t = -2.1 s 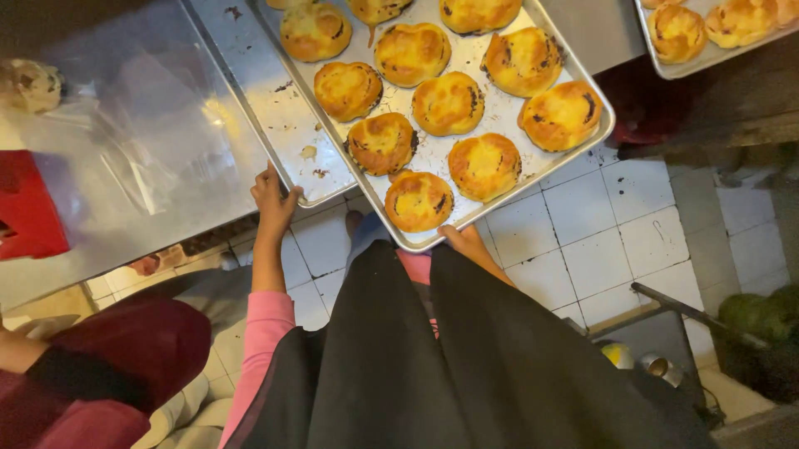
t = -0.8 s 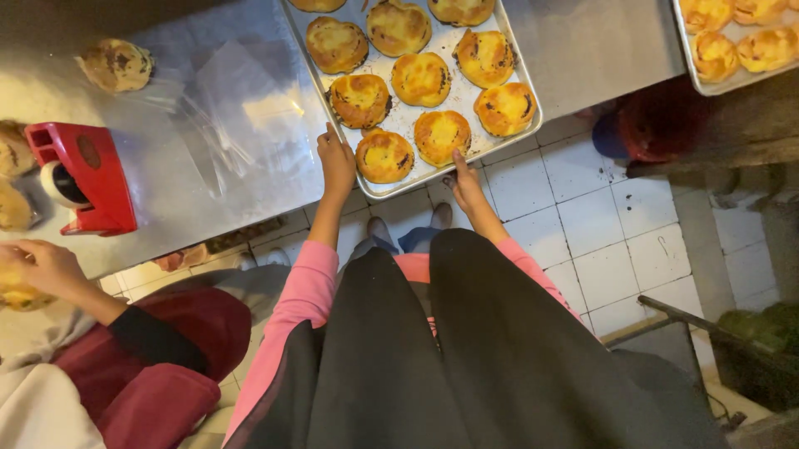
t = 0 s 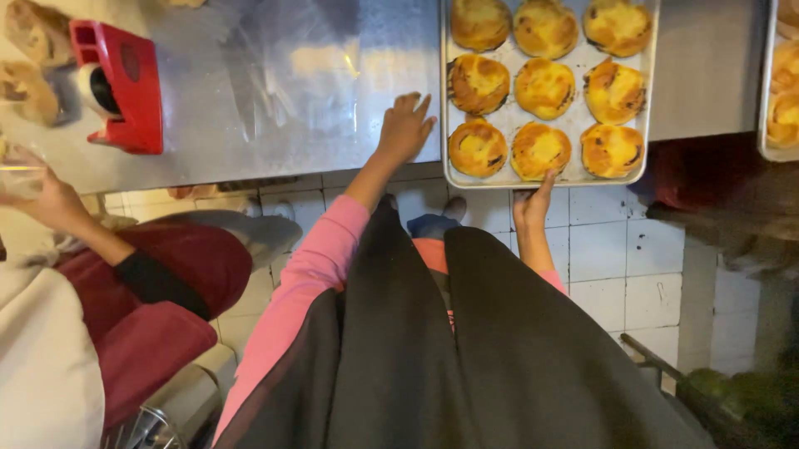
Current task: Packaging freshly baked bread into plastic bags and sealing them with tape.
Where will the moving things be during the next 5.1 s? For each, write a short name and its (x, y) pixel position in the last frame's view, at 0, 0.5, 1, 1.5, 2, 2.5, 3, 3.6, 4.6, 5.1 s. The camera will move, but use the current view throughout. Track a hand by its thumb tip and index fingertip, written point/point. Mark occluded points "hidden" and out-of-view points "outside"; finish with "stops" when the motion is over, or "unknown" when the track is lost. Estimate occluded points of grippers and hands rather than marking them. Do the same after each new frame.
metal baking tray of buns: (547, 77) (553, 95) stops
stack of clear plastic bags: (293, 69) (308, 64) (327, 60) (327, 63) (350, 42) (385, 55) stops
clear plastic bag: hidden hidden hidden hidden hidden (388, 52) (368, 51) (367, 54) (472, 81) (511, 135)
left hand: (428, 121)/(422, 95) (326, 100)/(289, 75) (379, 78)/(343, 46) (306, 119)/(289, 98) (353, 75)/(339, 39) (388, 106)/(376, 98) (380, 99)/(372, 99) (391, 90)/(384, 92) (466, 145)/(491, 117) (524, 217)/(562, 198)
right hand: (553, 172)/(543, 161) (568, 193)/(538, 185) (555, 194)/(529, 190) (508, 206)/(500, 212) (488, 219)/(486, 218) (502, 217)/(499, 233) (435, 185)/(432, 171) (393, 112)/(391, 89) (493, 120)/(472, 103) (547, 143)/(509, 110)

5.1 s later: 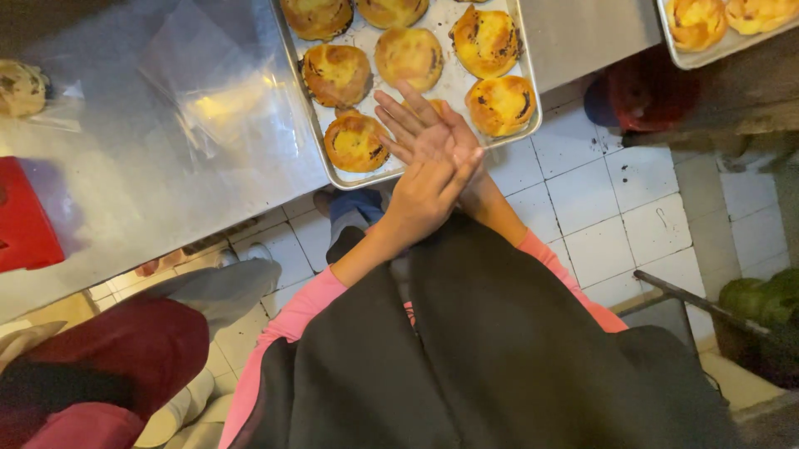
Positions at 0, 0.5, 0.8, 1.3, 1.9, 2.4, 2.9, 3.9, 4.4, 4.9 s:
round golden bun: (501, 106) (501, 106) (501, 106) (501, 106) (498, 99) (500, 104) (408, 125) (220, 172) (112, 166) (112, 166)
clear plastic bag: (406, 106) (419, 140) (412, 141) (380, 121) (331, 119) (334, 117) (351, 125) (233, 163) (121, 165) (121, 165)
left hand: (455, 183)/(477, 151) (421, 154)/(359, 78) (409, 135)/(382, 91) (342, 108)/(314, 77) (271, 126)/(286, 101) (288, 122)/(306, 97) (313, 125)/(332, 96) (236, 223)/(240, 199) (249, 178)/(235, 148) (212, 123)/(206, 122)
right hand: (445, 101)/(397, 81) (406, 168)/(406, 115) (412, 173)/(402, 126) (454, 154)/(431, 129) (502, 70)/(525, 69) (514, 92)/(522, 65) (421, 131)/(427, 70) (208, 142)/(213, 140) (235, 135)/(232, 133) (382, 100)/(376, 99)

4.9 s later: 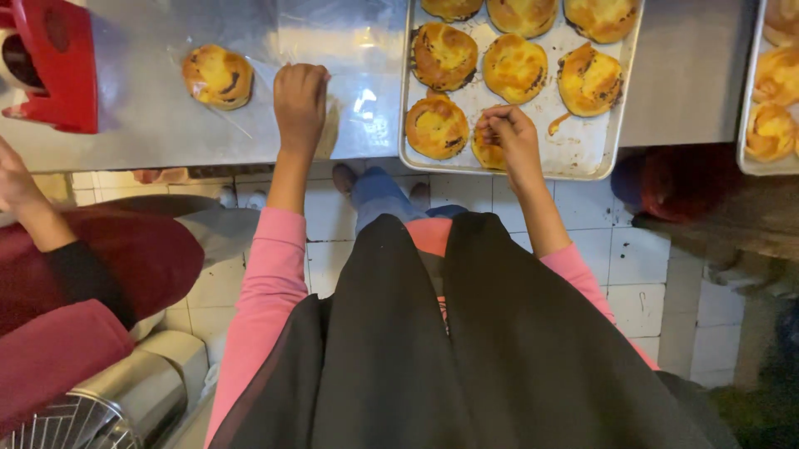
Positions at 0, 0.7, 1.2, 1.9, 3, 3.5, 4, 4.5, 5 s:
clear plastic bag: (327, 52) (455, 119) (442, 161) (480, 150) (511, 108) (526, 114) (544, 154) (547, 166) (498, 168)
left hand: (330, 78)/(326, 75) (442, 136)/(434, 127) (394, 90)/(379, 61) (469, 159)/(450, 154) (494, 186)/(522, 171) (506, 194)/(531, 176) (520, 250)/(553, 244) (502, 197)/(458, 92) (473, 149)/(467, 106)
right hand: (493, 119)/(486, 116) (457, 154)/(477, 121) (476, 175)/(477, 172) (470, 172)/(484, 145) (530, 158)/(518, 129) (545, 167)/(525, 118) (553, 194)/(549, 142) (488, 181)/(544, 140) (485, 185)/(480, 151)

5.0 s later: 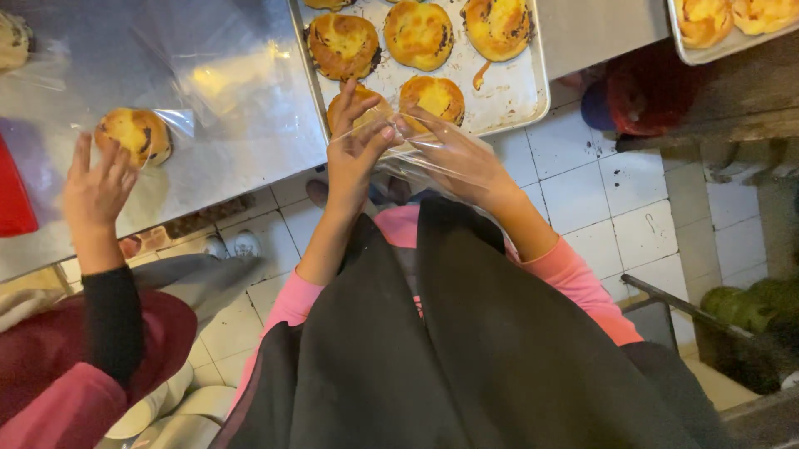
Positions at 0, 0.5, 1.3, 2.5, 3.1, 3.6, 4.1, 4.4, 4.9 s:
round golden bun: (432, 105) (432, 105) (420, 114) (304, 113) (135, 147) (55, 175) stops
clear plastic bag: (412, 143) (344, 132) (317, 131) (301, 112) (128, 154) (57, 176) stops
clear plastic bag: hidden hidden hidden hidden hidden hidden (217, 76) (277, 93) (334, 115)
left hand: (387, 132)/(368, 92) (291, 116)/(278, 90) (254, 120)/(288, 108) (307, 131)/(296, 93) (162, 172)/(157, 146) (235, 138)/(200, 118) (246, 114)/(237, 93) (278, 123)/(276, 133) (311, 139)/(312, 121)
right hand: (416, 163)/(395, 131) (404, 187)/(387, 162) (435, 123)/(451, 92) (322, 120)/(323, 102) (321, 143)/(311, 113) (369, 133)/(365, 123) (377, 136)/(373, 127) (339, 145)/(325, 118) (358, 118)/(357, 91)

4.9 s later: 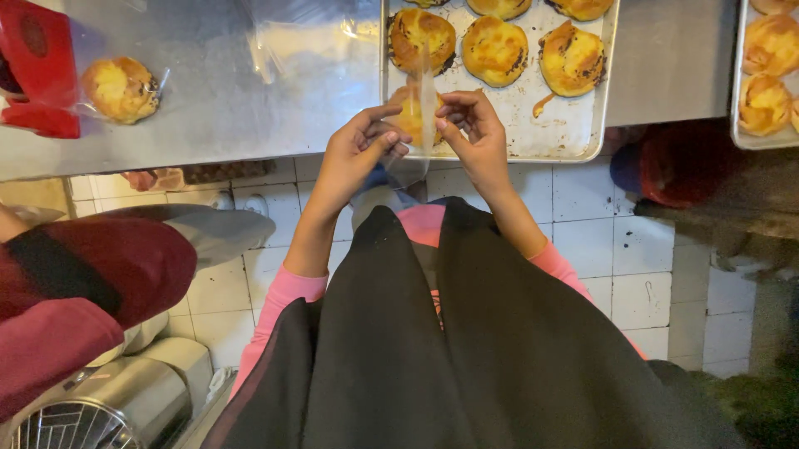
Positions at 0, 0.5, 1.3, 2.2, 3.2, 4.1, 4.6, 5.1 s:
round golden bun: (416, 115) (416, 115) (416, 115) (416, 115) (416, 115) (419, 120) (417, 117) (439, 96)
clear plastic bag: (418, 115) (414, 92) (416, 98) (483, 138) (453, 165) (310, 114) (315, 112) (337, 101)
left hand: (391, 131)/(396, 115) (423, 147)/(412, 123) (452, 152)/(464, 120) (497, 211)/(474, 132) (461, 146)/(464, 123) (265, 104)/(278, 86) (274, 108)/(289, 88) (296, 100)/(311, 83)
right hand: (438, 125)/(445, 99) (413, 169)/(410, 139) (452, 159)/(439, 147) (477, 139)/(501, 82) (445, 196)/(448, 158) (430, 107)/(440, 94) (424, 100)/(420, 93) (471, 102)/(475, 53)

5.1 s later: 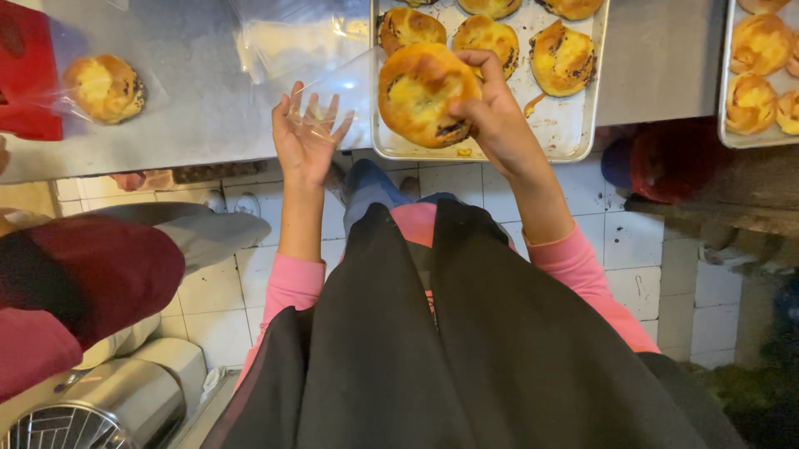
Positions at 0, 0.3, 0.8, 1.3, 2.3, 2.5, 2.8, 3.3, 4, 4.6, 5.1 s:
round golden bun: (428, 95) (401, 101) (373, 105) (393, 110) (155, 101) stops
clear plastic bag: (327, 100) (354, 107) (375, 88) (392, 104) (153, 86) stops
clear plastic bag: hidden hidden hidden hidden (298, 42) (303, 52) (302, 54) (300, 34) (304, 58) (298, 29) (395, 77)
left hand: (283, 99)/(299, 82) (313, 112)/(329, 90) (325, 120)/(346, 93) (324, 133)/(307, 88) (284, 98)/(266, 64) (288, 94)/(283, 80) (281, 87)/(278, 74) (310, 95)/(296, 60) (320, 109)/(318, 105) (289, 62)/(286, 54) (402, 124)/(400, 77)
right hand: (460, 101)/(463, 52) (405, 110)/(414, 45) (378, 112)/(384, 72) (400, 109)/(399, 101) (441, 114)/(445, 125) (455, 114)/(452, 119) (455, 120)/(452, 117) (425, 130)/(422, 123) (441, 136)/(438, 130) (412, 141)/(408, 135) (397, 92)/(396, 57)

